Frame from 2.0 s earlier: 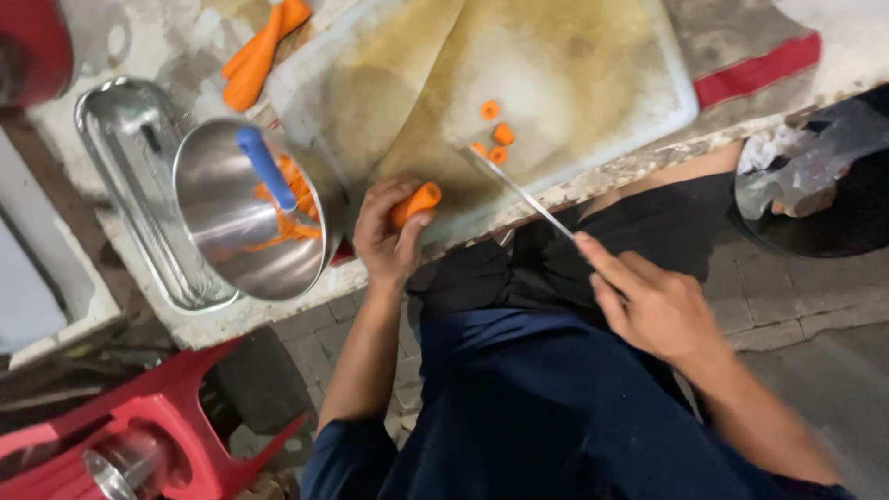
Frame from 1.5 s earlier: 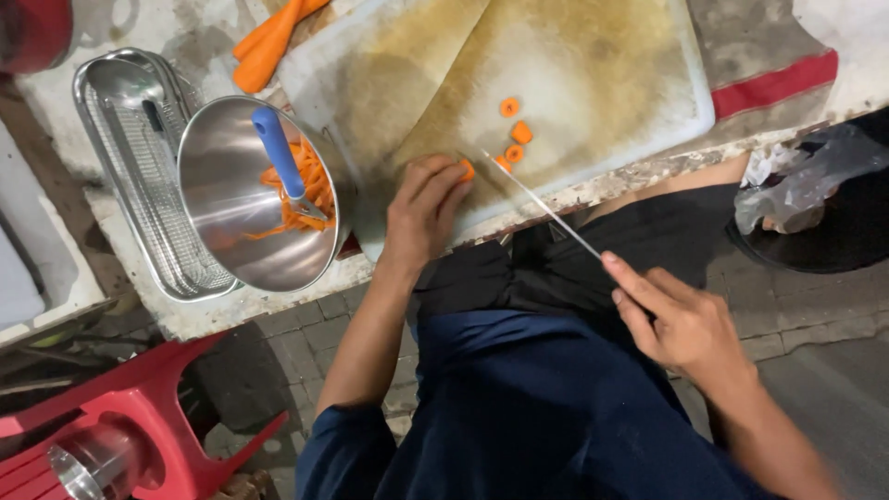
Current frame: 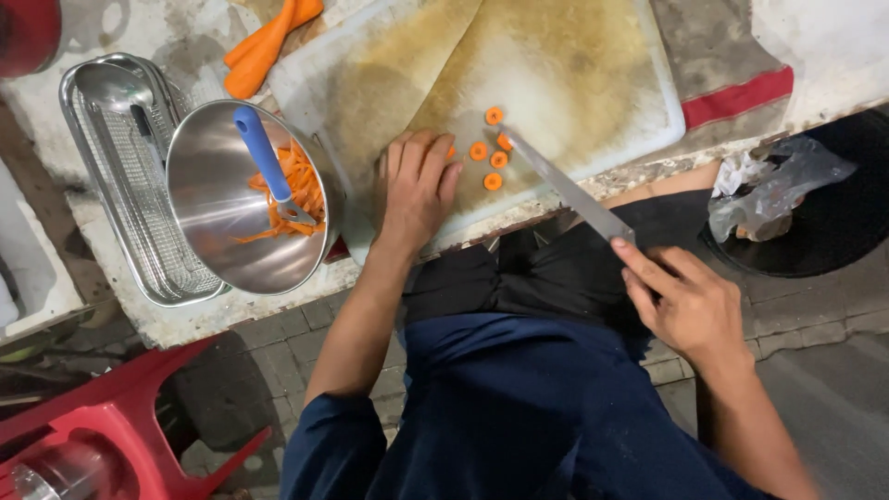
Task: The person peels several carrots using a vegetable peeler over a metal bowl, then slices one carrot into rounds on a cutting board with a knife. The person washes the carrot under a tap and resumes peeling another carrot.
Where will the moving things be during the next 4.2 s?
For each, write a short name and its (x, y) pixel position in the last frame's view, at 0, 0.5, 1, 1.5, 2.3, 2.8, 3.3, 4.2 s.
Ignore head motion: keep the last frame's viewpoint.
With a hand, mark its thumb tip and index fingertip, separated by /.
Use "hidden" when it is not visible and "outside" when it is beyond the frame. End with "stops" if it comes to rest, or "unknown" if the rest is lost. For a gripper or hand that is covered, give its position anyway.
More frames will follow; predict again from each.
black-handled chef's knife: (594, 212) (576, 199) (535, 199) (528, 190) (517, 174) (506, 175) (502, 175) (820, 16)
short peeled carrot piece: (447, 153) hidden hidden hidden hidden hidden hidden (425, 163)
bunch of carrot slices: (493, 149) (499, 143) (501, 134) (497, 125) (472, 106) (465, 106) (468, 110) outside
left hand: (455, 159)/(452, 141) (498, 181)/(489, 129) (498, 151)/(494, 105) (496, 144)/(490, 104) (476, 133)/(460, 73) (469, 132)/(465, 85) (474, 125)/(477, 100) outside
right hand: (631, 266)/(617, 243) (605, 242)/(600, 204) (561, 242)/(556, 204) (553, 234)/(549, 199) (539, 218)/(539, 171) (533, 217)/(526, 181) (523, 217)/(518, 177) (779, 118)/(841, 37)

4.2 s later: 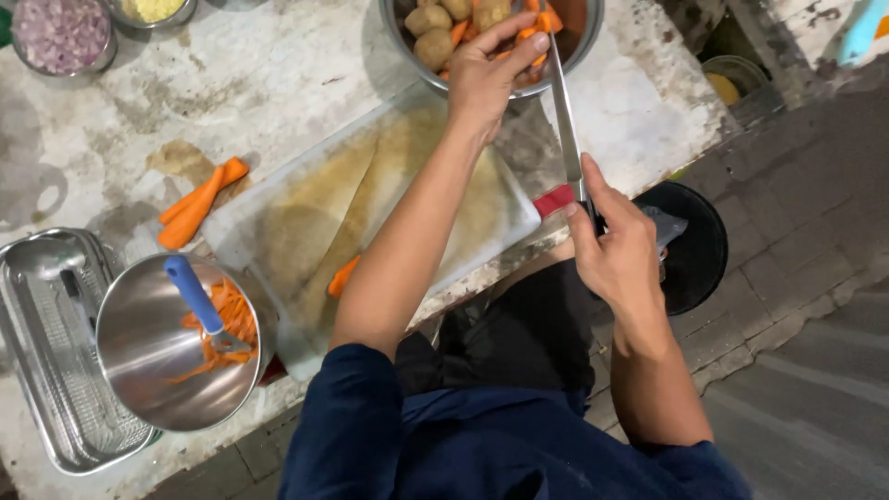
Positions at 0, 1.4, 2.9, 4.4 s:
black-handled chef's knife: (569, 150) (461, 260) (417, 219) (407, 222)
short peeled carrot piece: (343, 275) (342, 277) (176, 188) (159, 195)
left hand: (542, 37)/(535, 17) (355, 301)/(333, 274) (141, 204)/(146, 210) (396, 265)/(392, 252)
right hand: (572, 208)/(586, 159) (485, 304)/(473, 271) (443, 251)/(413, 240) (543, 219)/(545, 175)

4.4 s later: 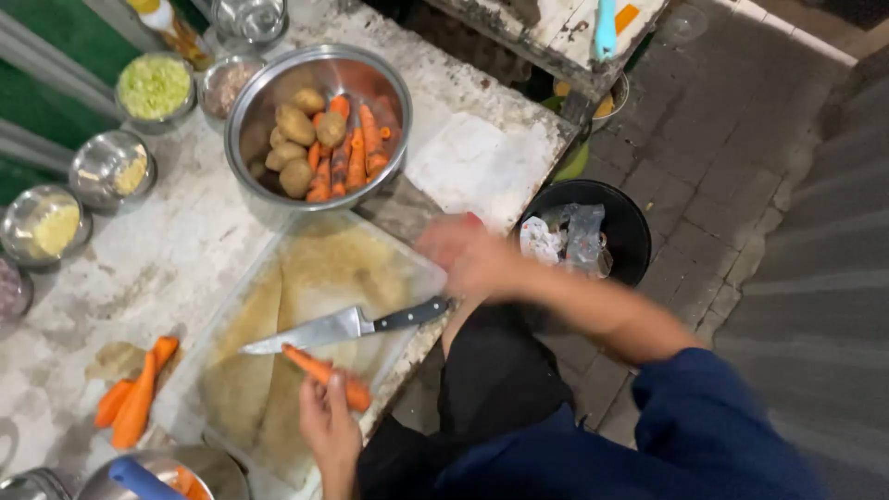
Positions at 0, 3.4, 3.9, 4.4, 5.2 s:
long whole carrot: (328, 376) hidden hidden (314, 363) (301, 419)
right hand: (438, 284)/(420, 248) outside outside (621, 90)/(625, 96) (315, 418)/(305, 403)

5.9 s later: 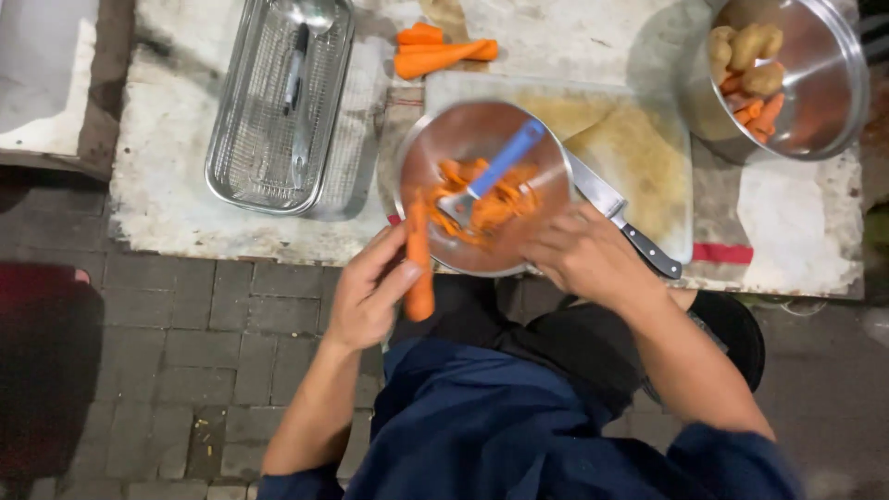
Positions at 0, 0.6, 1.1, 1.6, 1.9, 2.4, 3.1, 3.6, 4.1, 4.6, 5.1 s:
steel bowl with carrot peels: (483, 187) (542, 209) stops
blue-handled vegetable peeler: (495, 169) (545, 209) (673, 209) (672, 212) (638, 231) (631, 264) (652, 239) (661, 205) (626, 248) (625, 263) (641, 189)
long whole carrot: (418, 257) (510, 180) (558, 191) (582, 182) (563, 157) (533, 127) (518, 144) (555, 187) (536, 152) (513, 129) (546, 182)
left hand: (418, 263)/(423, 220) (497, 181)/(497, 154) (549, 188)/(545, 161) (578, 180)/(571, 154) (553, 153)/(548, 134) (520, 124)/(514, 102) (498, 140)/(504, 116) (554, 177)/(552, 156) (524, 150)/(518, 132) (493, 120)/(499, 102) (543, 164)/(539, 144)
right hand: (524, 258)/(521, 257) (556, 222)/(551, 208) (615, 229)/(631, 181) (613, 233)/(625, 191) (586, 256)/(591, 216) (586, 283)/(581, 241) (601, 253)/(602, 209) (608, 218)/(615, 171) (577, 270)/(577, 228) (591, 282)/(586, 239) (597, 212)/(596, 164)

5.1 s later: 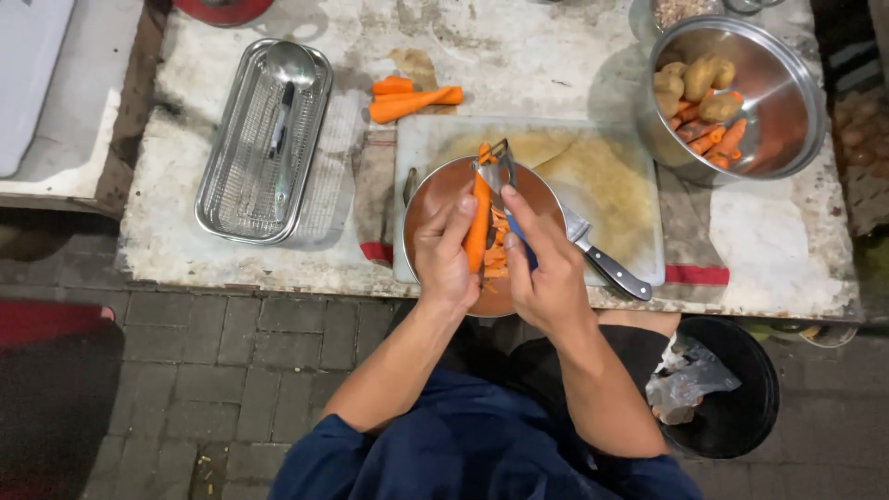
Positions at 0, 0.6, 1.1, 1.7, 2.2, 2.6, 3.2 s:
blue-handled vegetable peeler: (507, 207) (505, 267) (533, 236) (473, 227) (487, 273) (539, 230) (509, 242)
long whole carrot: (478, 210) (461, 163) (464, 186) (451, 194) (439, 152) (469, 193) (463, 189)
left hand: (471, 194)/(471, 177) (448, 158)/(460, 143) (455, 177)/(460, 166) (443, 182)/(448, 170) (422, 141)/(440, 119) (455, 182)/(463, 165) (447, 180)/(458, 178)
right hand: (510, 233)/(500, 190) (507, 295)/(498, 257) (534, 259)/(531, 213) (478, 248)/(465, 207) (495, 296)/(485, 258) (538, 256)/(532, 216) (507, 266)/(500, 226)

